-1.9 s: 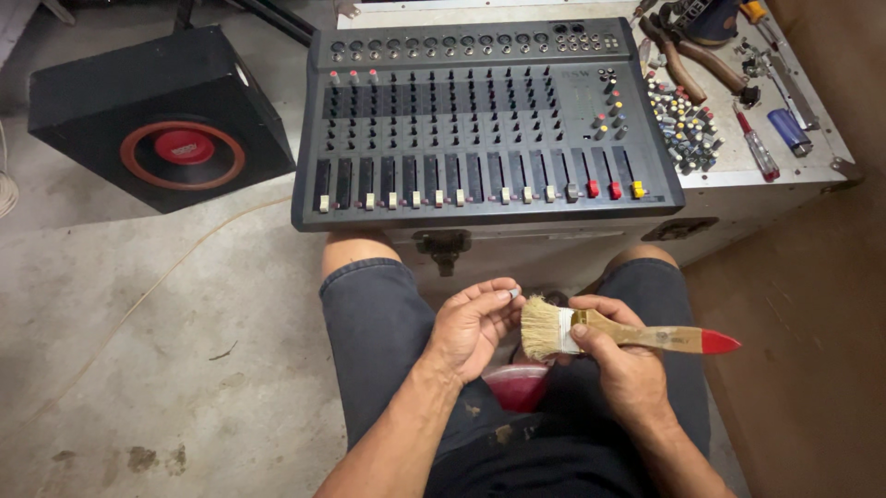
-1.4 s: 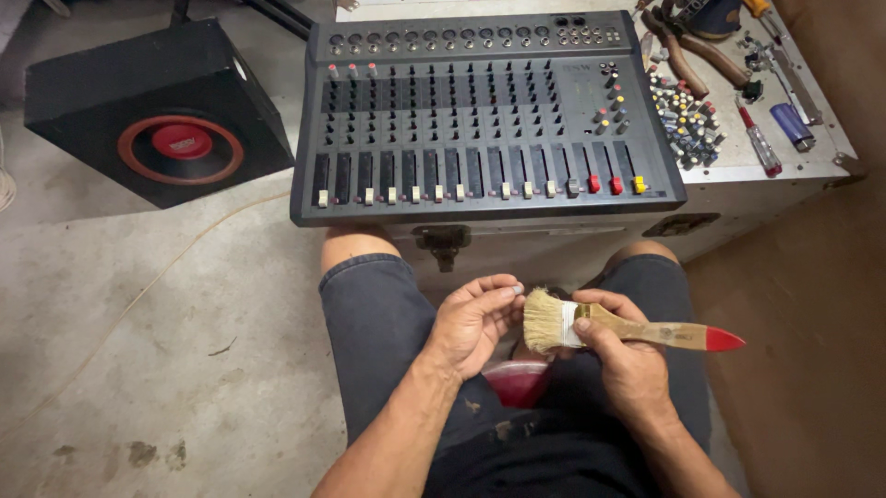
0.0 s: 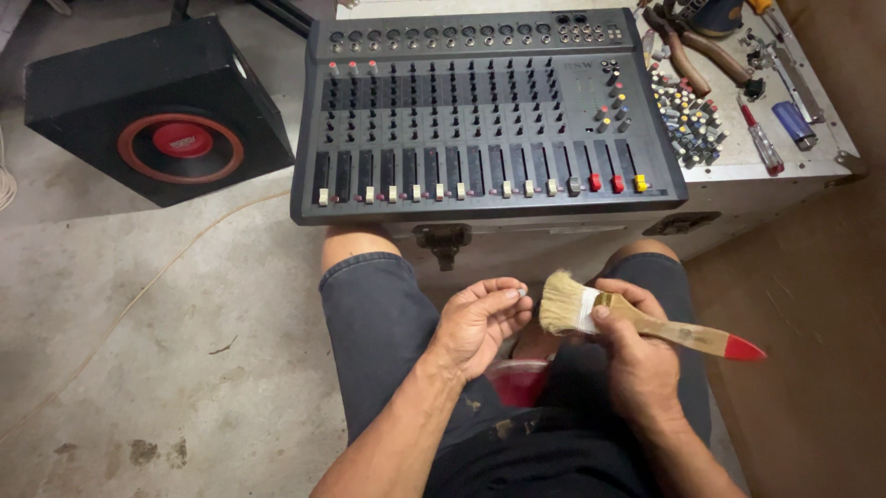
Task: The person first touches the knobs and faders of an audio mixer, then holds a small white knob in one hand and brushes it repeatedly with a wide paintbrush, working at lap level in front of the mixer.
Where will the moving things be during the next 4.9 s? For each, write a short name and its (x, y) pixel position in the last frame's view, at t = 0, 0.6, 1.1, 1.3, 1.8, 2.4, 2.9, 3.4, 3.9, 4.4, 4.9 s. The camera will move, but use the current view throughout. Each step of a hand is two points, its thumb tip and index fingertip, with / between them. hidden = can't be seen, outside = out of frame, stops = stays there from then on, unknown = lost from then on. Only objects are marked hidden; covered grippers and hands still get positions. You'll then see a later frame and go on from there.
wide wooden paintbrush with red tip: (630, 317) (626, 315) (618, 325) (622, 320) (613, 288) (594, 286) (606, 285) (598, 288) (566, 281) (493, 234) (510, 260)
small white-grey mixer knob: (522, 292) (527, 297) (525, 294) (523, 290) (516, 275) (495, 271) (498, 266) (507, 279) (513, 270) (440, 236) (459, 257)
left hand: (510, 292)/(514, 285) (517, 299)/(521, 291) (512, 296)/(513, 289) (510, 290)/(512, 283) (507, 267)/(508, 261) (490, 261)/(490, 256) (490, 259)/(489, 253) (497, 280)/(498, 275) (505, 270)/(510, 262) (430, 239)/(431, 232) (447, 258)/(451, 251)
right hand: (601, 311)/(600, 286) (598, 309)/(598, 284) (585, 323)/(580, 300) (592, 319)/(589, 295) (600, 277)/(591, 259) (574, 274)/(566, 259) (591, 278)/(580, 262) (579, 283)/(575, 268) (550, 296)/(542, 277) (506, 365)/(485, 330) (541, 324)/(529, 281)

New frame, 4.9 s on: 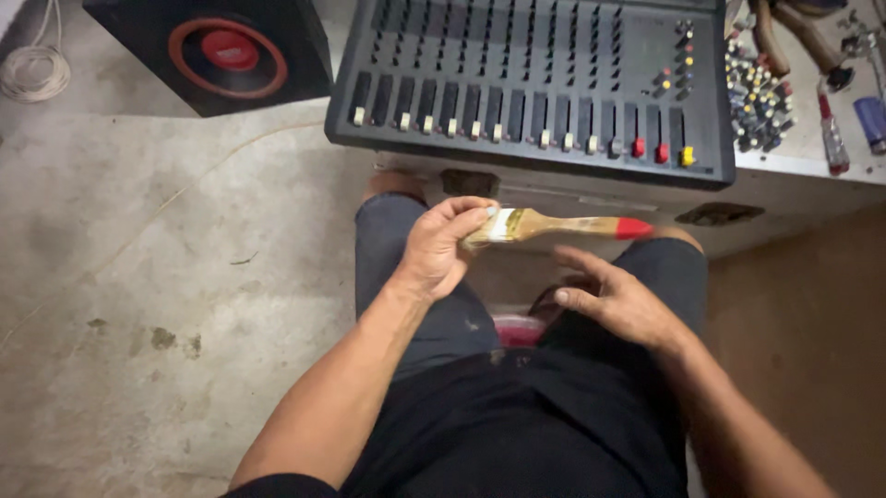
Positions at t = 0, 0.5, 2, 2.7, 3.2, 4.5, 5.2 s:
wide wooden paintbrush with red tip: (543, 224) (620, 285) (622, 290) (597, 314) (615, 305) (618, 294) (597, 309)
small white-grey mixer knob: (491, 212) (519, 246) (521, 256) (521, 262) (519, 256) (521, 262) (522, 266)
left hand: (480, 211)/(485, 204) (510, 251)/(513, 245) (507, 259)/(510, 250) (508, 261)/(514, 254) (505, 261)/(513, 250) (510, 262)/(514, 254) (510, 265)/(517, 258)
right hand: (561, 294)/(557, 250) (617, 268)/(602, 251) (613, 289)/(614, 261) (578, 302)/(573, 287) (601, 294)/(595, 277) (608, 289)/(606, 264) (579, 299)/(576, 283)

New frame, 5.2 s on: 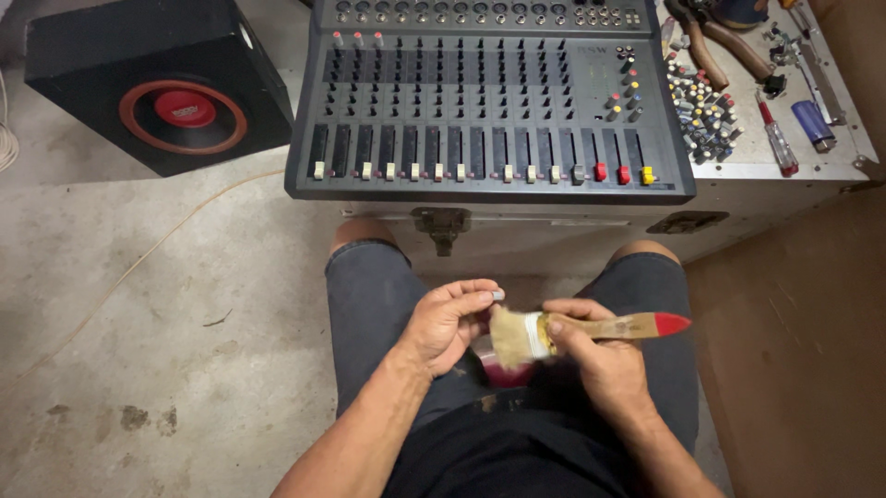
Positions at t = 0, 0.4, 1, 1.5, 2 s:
wide wooden paintbrush with red tip: (576, 331) (591, 323) (597, 312) stops
right hand: (558, 323)/(553, 306) (577, 313)/(571, 296) (590, 305)/(583, 280) (592, 304)/(585, 277) (588, 311)/(580, 286)

